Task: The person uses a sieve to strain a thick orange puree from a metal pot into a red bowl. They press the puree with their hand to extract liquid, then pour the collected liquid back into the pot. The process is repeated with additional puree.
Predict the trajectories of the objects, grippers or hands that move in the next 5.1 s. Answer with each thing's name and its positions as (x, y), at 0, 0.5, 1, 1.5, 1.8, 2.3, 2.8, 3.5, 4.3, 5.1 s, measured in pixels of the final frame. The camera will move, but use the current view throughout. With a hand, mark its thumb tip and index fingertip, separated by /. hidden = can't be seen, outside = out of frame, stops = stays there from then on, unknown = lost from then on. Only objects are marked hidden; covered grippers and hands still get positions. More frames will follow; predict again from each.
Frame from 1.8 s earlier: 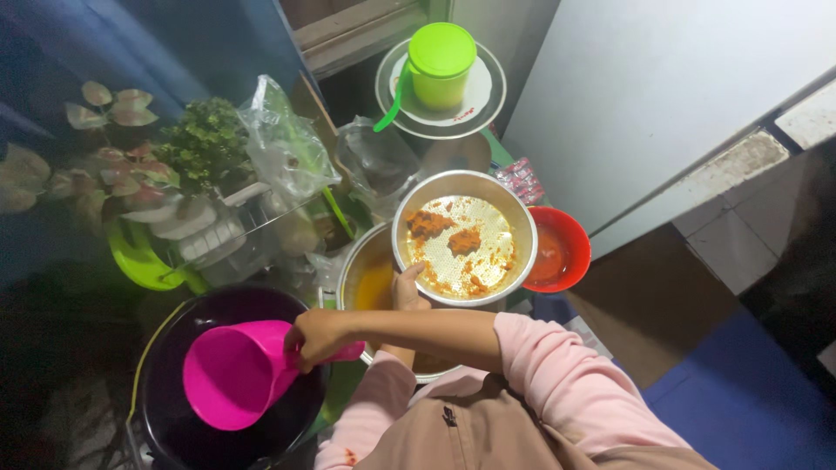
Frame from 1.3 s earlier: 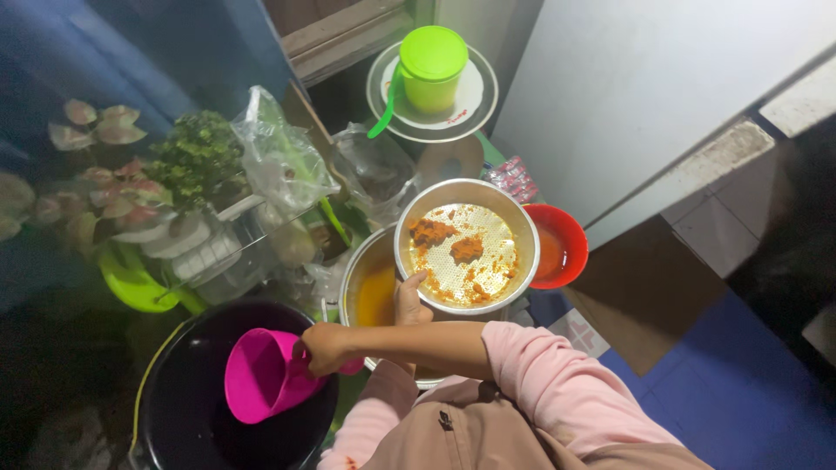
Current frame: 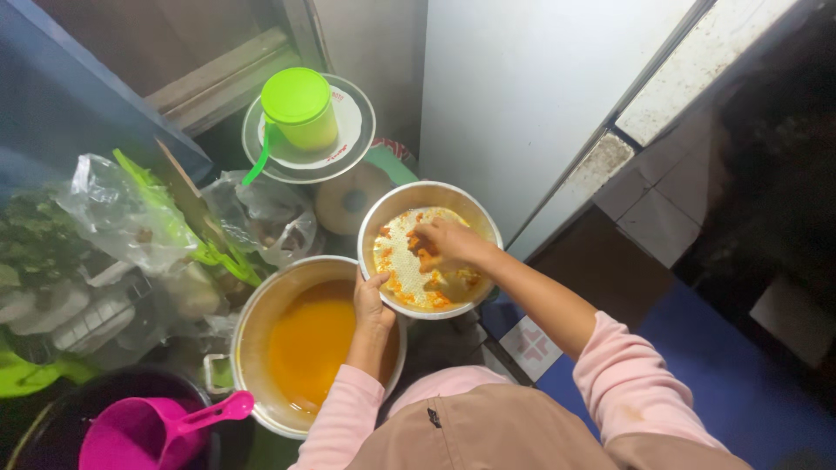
round metal sieve: (430, 249) (424, 255) (397, 251) (380, 260) (379, 263) (403, 259) (410, 254) (415, 254) stops
clump of orange pulp: (422, 244) (419, 242) (473, 229) (456, 272) hidden hidden hidden hidden hidden hidden
left hand: (389, 273)/(374, 246) (385, 276)/(368, 249) (359, 277)/(342, 253) (341, 286)/(324, 262) (337, 282)/(322, 260) (351, 264)/(349, 249) (358, 255)/(358, 242) (365, 253)/(363, 239) (371, 250)/(364, 235) (373, 251)/(364, 236)
right hand: (426, 268)/(416, 231) (420, 254)/(415, 231) (481, 228)/(472, 210) (448, 269)/(447, 262) (463, 253)/(461, 246) (394, 232)/(395, 220) (379, 293)/(377, 286) (400, 286)/(402, 279) (435, 286)/(432, 282) (434, 296)/(432, 288)

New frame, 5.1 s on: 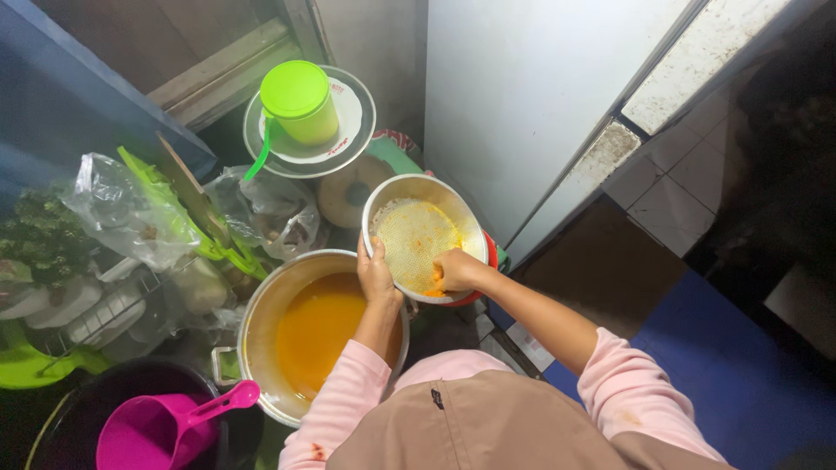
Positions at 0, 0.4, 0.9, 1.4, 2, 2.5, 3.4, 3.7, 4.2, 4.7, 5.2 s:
round metal sieve: (425, 239) (433, 245) (394, 258) (367, 273) (383, 267) (392, 268) (346, 292) (339, 299) (340, 299) (340, 300) (307, 329)
left hand: (379, 241)/(370, 225) (388, 245)/(379, 229) (339, 264)/(338, 252) (310, 280)/(310, 268) (326, 269)/(326, 258) (334, 271)/(335, 259) (285, 310)/(297, 299) (278, 319)/(290, 309) unknown
right hand: (442, 285)/(440, 277) (416, 287)/(409, 282) (466, 223)/(463, 217) (442, 273)/(431, 265) (421, 252)/(414, 242) (409, 281)/(403, 278) (445, 297)/(434, 287) (443, 281)/(438, 274) (439, 286)/(425, 260) (440, 271)/(433, 262) (435, 289)/(427, 281)

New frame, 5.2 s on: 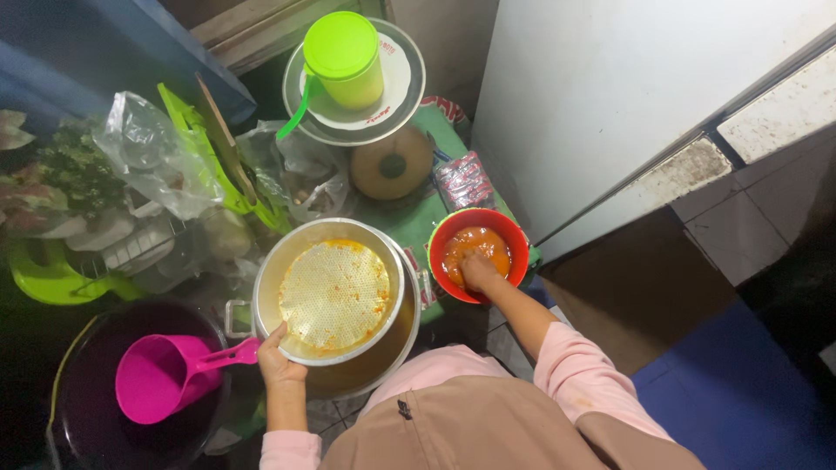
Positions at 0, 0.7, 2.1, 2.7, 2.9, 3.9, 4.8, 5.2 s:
round metal sieve: (329, 291) (346, 289) stops
left hand: (283, 323)/(290, 310) (303, 323)/(306, 308) (295, 308)/(292, 306) (294, 318)/(266, 290) (291, 315)/(263, 288) stops
right hand: (463, 275)/(456, 264) (509, 248)/(513, 239) (461, 282)/(456, 275) (459, 287)/(452, 259) (465, 285)/(458, 273) (461, 258)/(459, 249) (457, 271)/(449, 263) (473, 289)/(460, 259)

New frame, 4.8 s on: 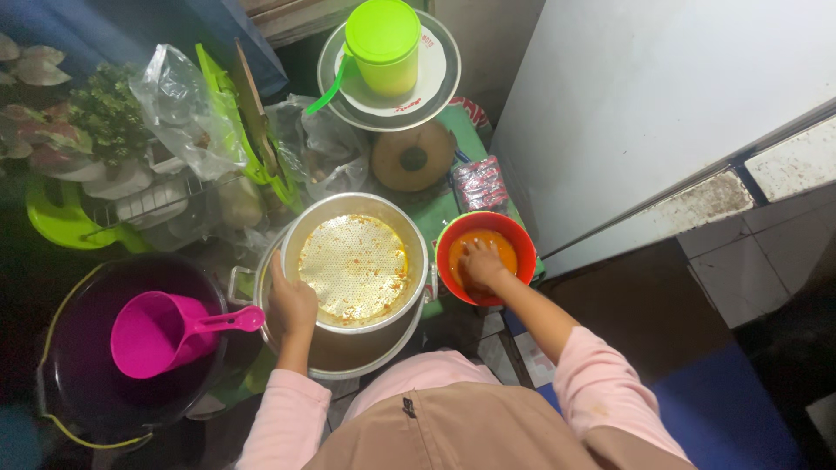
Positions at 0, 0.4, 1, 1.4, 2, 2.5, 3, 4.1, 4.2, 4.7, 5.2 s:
right hand: (464, 266)/(457, 258) (477, 286)/(468, 255) (470, 269)/(463, 264) (445, 256)/(448, 233) (465, 273)/(460, 268) (486, 280)/(473, 258) (477, 284)/(474, 285) (484, 285)/(478, 273) (482, 288)/(479, 285) (456, 266)/(448, 256) (484, 269)/(477, 256)

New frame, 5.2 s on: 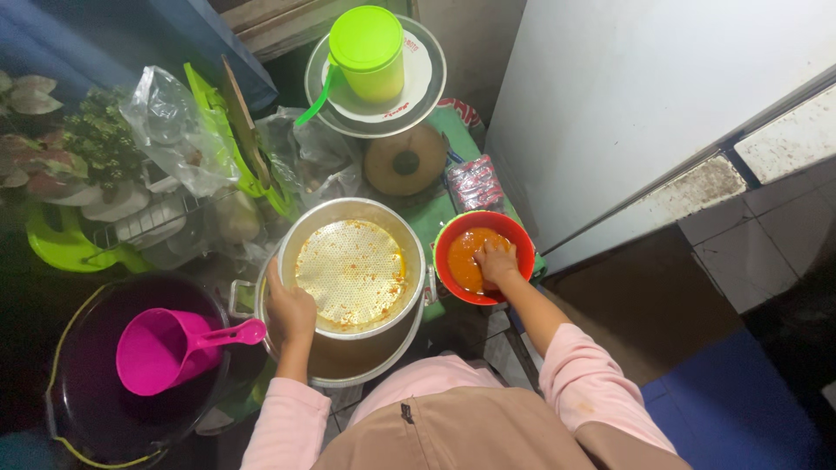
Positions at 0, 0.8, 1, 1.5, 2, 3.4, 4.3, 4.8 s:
red plastic bowl: (483, 257) (483, 257) (483, 257) (483, 257) (483, 257) (483, 257) (486, 253) (492, 239)
left hand: (293, 289)/(273, 258) (293, 289)/(273, 258) (292, 289)/(272, 259) (292, 289)/(274, 258) (293, 289)/(273, 258) (293, 289)/(273, 257) (293, 287)/(271, 265) (289, 283)/(286, 278)
right hand: (483, 268)/(476, 255) (459, 262)/(450, 253) (468, 266)/(460, 252) (489, 281)/(486, 268) (465, 258)/(460, 237) (502, 259)/(503, 249) (524, 251)/(534, 245) (529, 246)/(536, 243)

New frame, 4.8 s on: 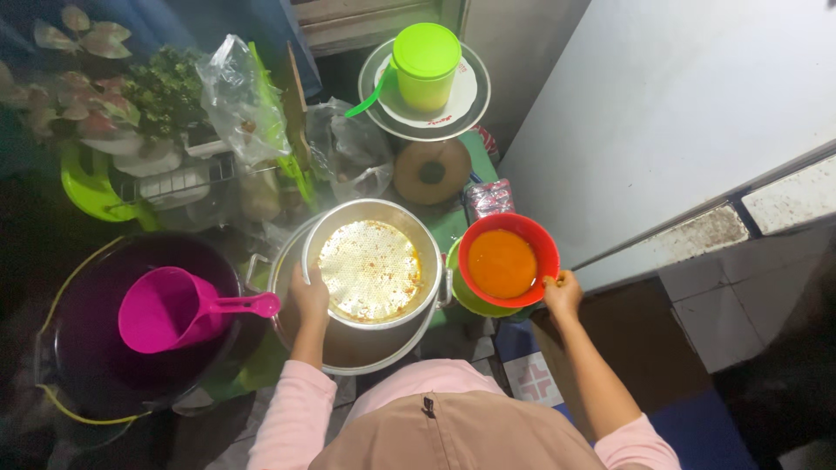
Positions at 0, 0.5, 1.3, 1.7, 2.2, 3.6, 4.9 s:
red plastic bowl: (508, 261) (525, 239) (447, 217) (440, 215) (435, 208) (429, 207) (440, 205)
left hand: (315, 265)/(311, 260) (320, 276)/(320, 270) (307, 267)/(308, 264) (299, 260)/(310, 260) stops
right hand: (544, 273)/(551, 271) (569, 259)/(574, 257) (498, 225)/(501, 224) (491, 216)/(496, 215) (486, 208)/(493, 207) (480, 203)/(486, 199) (490, 199)/(497, 198)

